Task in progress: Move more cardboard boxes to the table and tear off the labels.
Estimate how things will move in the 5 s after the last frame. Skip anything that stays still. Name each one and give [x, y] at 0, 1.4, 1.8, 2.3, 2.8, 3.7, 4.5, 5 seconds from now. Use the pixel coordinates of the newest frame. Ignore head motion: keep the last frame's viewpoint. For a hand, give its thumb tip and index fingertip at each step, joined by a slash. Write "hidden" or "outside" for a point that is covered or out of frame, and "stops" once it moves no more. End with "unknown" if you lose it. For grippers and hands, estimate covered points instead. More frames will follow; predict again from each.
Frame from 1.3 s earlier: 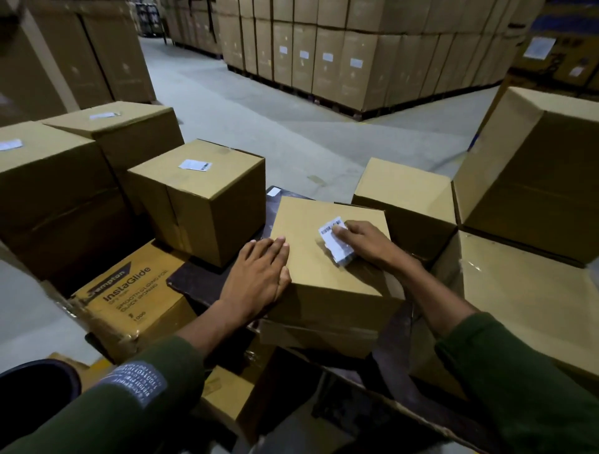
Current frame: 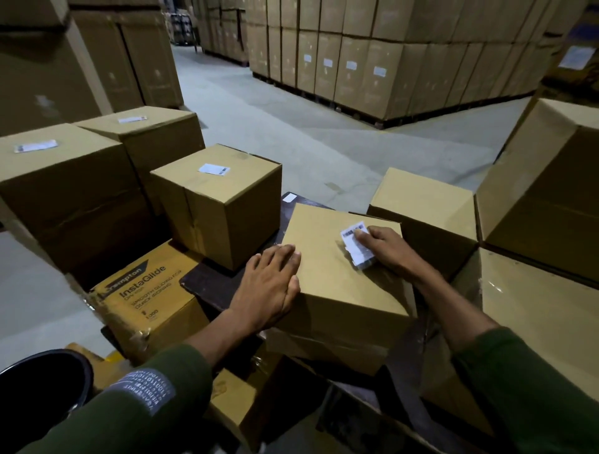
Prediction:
plain cardboard box: [342, 286] [342, 286] [342, 286] [342, 286] [342, 286] [342, 286] [321, 288] [318, 281]
white barcode label: [357, 244] [328, 240] [209, 242] outside hidden hidden hidden hidden
left hand: [296, 274]/[295, 253] [288, 279]/[286, 253] [149, 290]/[139, 260] outside outside [226, 330]/[225, 280] [278, 292]/[288, 252] [291, 301]/[298, 251]
right hand: [354, 232]/[355, 246] [326, 232]/[325, 241] [212, 244]/[207, 243] outside outside [326, 315]/[324, 299] [341, 323]/[368, 274] [334, 316]/[360, 270]

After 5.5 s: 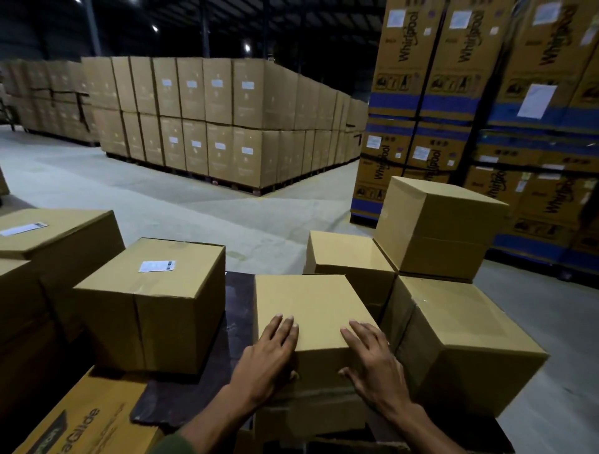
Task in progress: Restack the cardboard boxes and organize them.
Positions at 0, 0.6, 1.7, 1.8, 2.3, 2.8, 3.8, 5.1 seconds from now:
plain cardboard box: [314, 346] [348, 255] [365, 206] [365, 207] [363, 209] [364, 213] [363, 215] [364, 218]
plain cardboard box: [154, 304] [154, 304] [154, 304] [154, 304] [154, 304] [154, 304] [154, 304] [172, 287]
left hand: [297, 367]/[297, 316] [325, 288]/[331, 239] [348, 207]/[353, 175] [349, 207]/[353, 176] [350, 207]/[354, 176] [350, 208]/[353, 177] [348, 205]/[345, 175] [213, 291]/[179, 270]
right hand: [341, 379]/[344, 329] [387, 293]/[396, 246] [387, 218]/[397, 187] [387, 217]/[397, 186] [385, 217]/[394, 187] [384, 213]/[393, 184] [388, 206]/[400, 186] [245, 280]/[240, 267]

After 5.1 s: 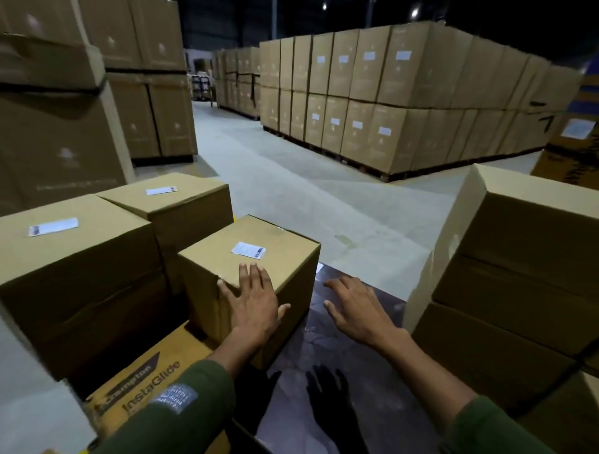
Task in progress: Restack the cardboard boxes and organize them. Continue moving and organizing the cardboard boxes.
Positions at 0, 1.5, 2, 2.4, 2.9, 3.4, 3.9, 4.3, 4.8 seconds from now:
plain cardboard box: [251, 281] [331, 386] [351, 412] [357, 403] stops
white barcode label: [248, 250] [248, 250] [248, 250] [352, 334] [363, 341] [366, 337] [376, 317] [349, 314] [376, 353]
left hand: [289, 298]/[260, 265] [290, 389]/[284, 347] [314, 428]/[307, 369] [302, 409]/[296, 382] [303, 414]/[298, 375] stops
right hand: [325, 300]/[325, 281] [376, 393]/[393, 373] [418, 419]/[427, 395] [351, 352]/[371, 359] [336, 350]/[363, 349] [329, 352]/[357, 345] [357, 327]/[356, 342] [336, 319]/[339, 333] [364, 361]/[375, 381]

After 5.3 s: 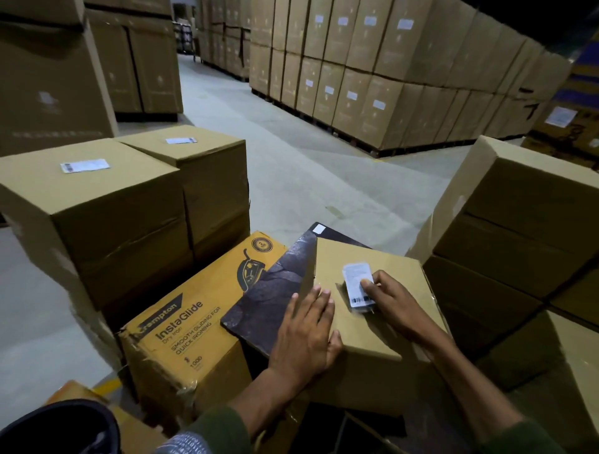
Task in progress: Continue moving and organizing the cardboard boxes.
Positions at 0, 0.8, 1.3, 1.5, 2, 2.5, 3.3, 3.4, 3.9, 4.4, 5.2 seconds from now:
plain cardboard box: [373, 328] [373, 328] [373, 328] [373, 328] [373, 328] [373, 328] [373, 328] [373, 328] [373, 328] [359, 329] [366, 326]
white barcode label: [358, 286] [367, 299] [359, 289] [387, 304] [291, 290] [12, 401] hidden hidden hidden hidden hidden
left hand: [335, 330]/[328, 301] [335, 330]/[328, 301] [335, 330]/[331, 307] [335, 330]/[331, 313] [271, 304]/[254, 274] outside [85, 391]/[64, 368] [139, 352]/[121, 326] [327, 323]/[312, 291] [320, 377]/[333, 323] [349, 341]/[355, 282]
right hand: [362, 281]/[369, 296] [381, 295]/[385, 309] [367, 281]/[368, 293] [388, 289]/[389, 301] [323, 269]/[317, 272] [84, 358]/[85, 356] [133, 340]/[135, 343] [164, 306]/[165, 306] [374, 283]/[370, 290] [395, 380]/[416, 333] [405, 367]/[428, 325]

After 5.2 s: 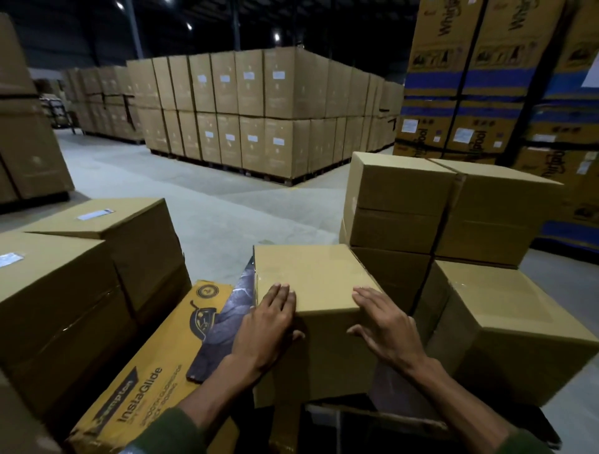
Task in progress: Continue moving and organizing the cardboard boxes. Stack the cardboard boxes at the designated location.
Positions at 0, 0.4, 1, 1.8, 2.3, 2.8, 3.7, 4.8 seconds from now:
plain cardboard box: [316, 318] [374, 251] [531, 255] [545, 264] [537, 263] [535, 265] [533, 263] [487, 256]
left hand: [303, 328]/[293, 281] [390, 264]/[381, 212] [567, 250]/[562, 193] [579, 252]/[563, 209] [580, 249]/[565, 208] [569, 251]/[562, 209] [576, 246]/[567, 202] [284, 338]/[262, 303]
right hand: [349, 332]/[354, 294] [456, 278]/[460, 231] outside outside outside outside outside [353, 321]/[347, 296]

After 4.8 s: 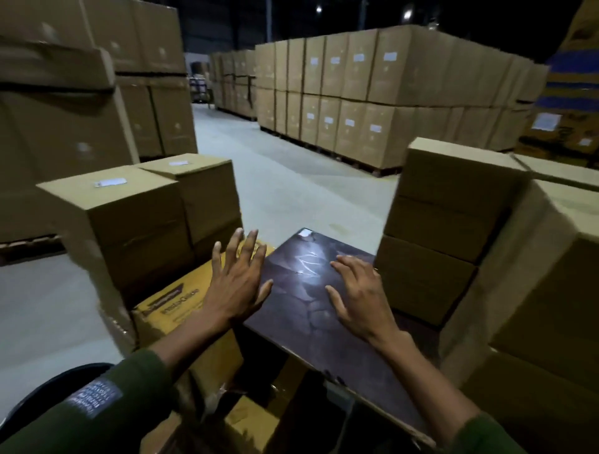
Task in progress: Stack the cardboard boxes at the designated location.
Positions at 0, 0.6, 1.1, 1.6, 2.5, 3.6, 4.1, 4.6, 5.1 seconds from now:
plain cardboard box: [114, 213] [114, 213] [112, 207] [102, 211] [210, 249] [294, 262] [298, 256] stops
white barcode label: [109, 183] [109, 183] [109, 183] [109, 183] [109, 183] [109, 183] [316, 239] [313, 237] [321, 213]
left hand: [268, 283]/[259, 250] [127, 214]/[100, 185] [114, 222]/[94, 201] [93, 218]/[77, 210] [187, 261]/[181, 240] [273, 245]/[273, 235] [271, 249]/[275, 239] stops
right hand: [330, 288]/[334, 266] [179, 242]/[180, 231] [152, 211]/[151, 177] [143, 218]/[141, 187] [251, 267]/[261, 230] [324, 263]/[338, 267] [305, 240]/[324, 235] [305, 240]/[318, 235] [315, 216]/[315, 218]

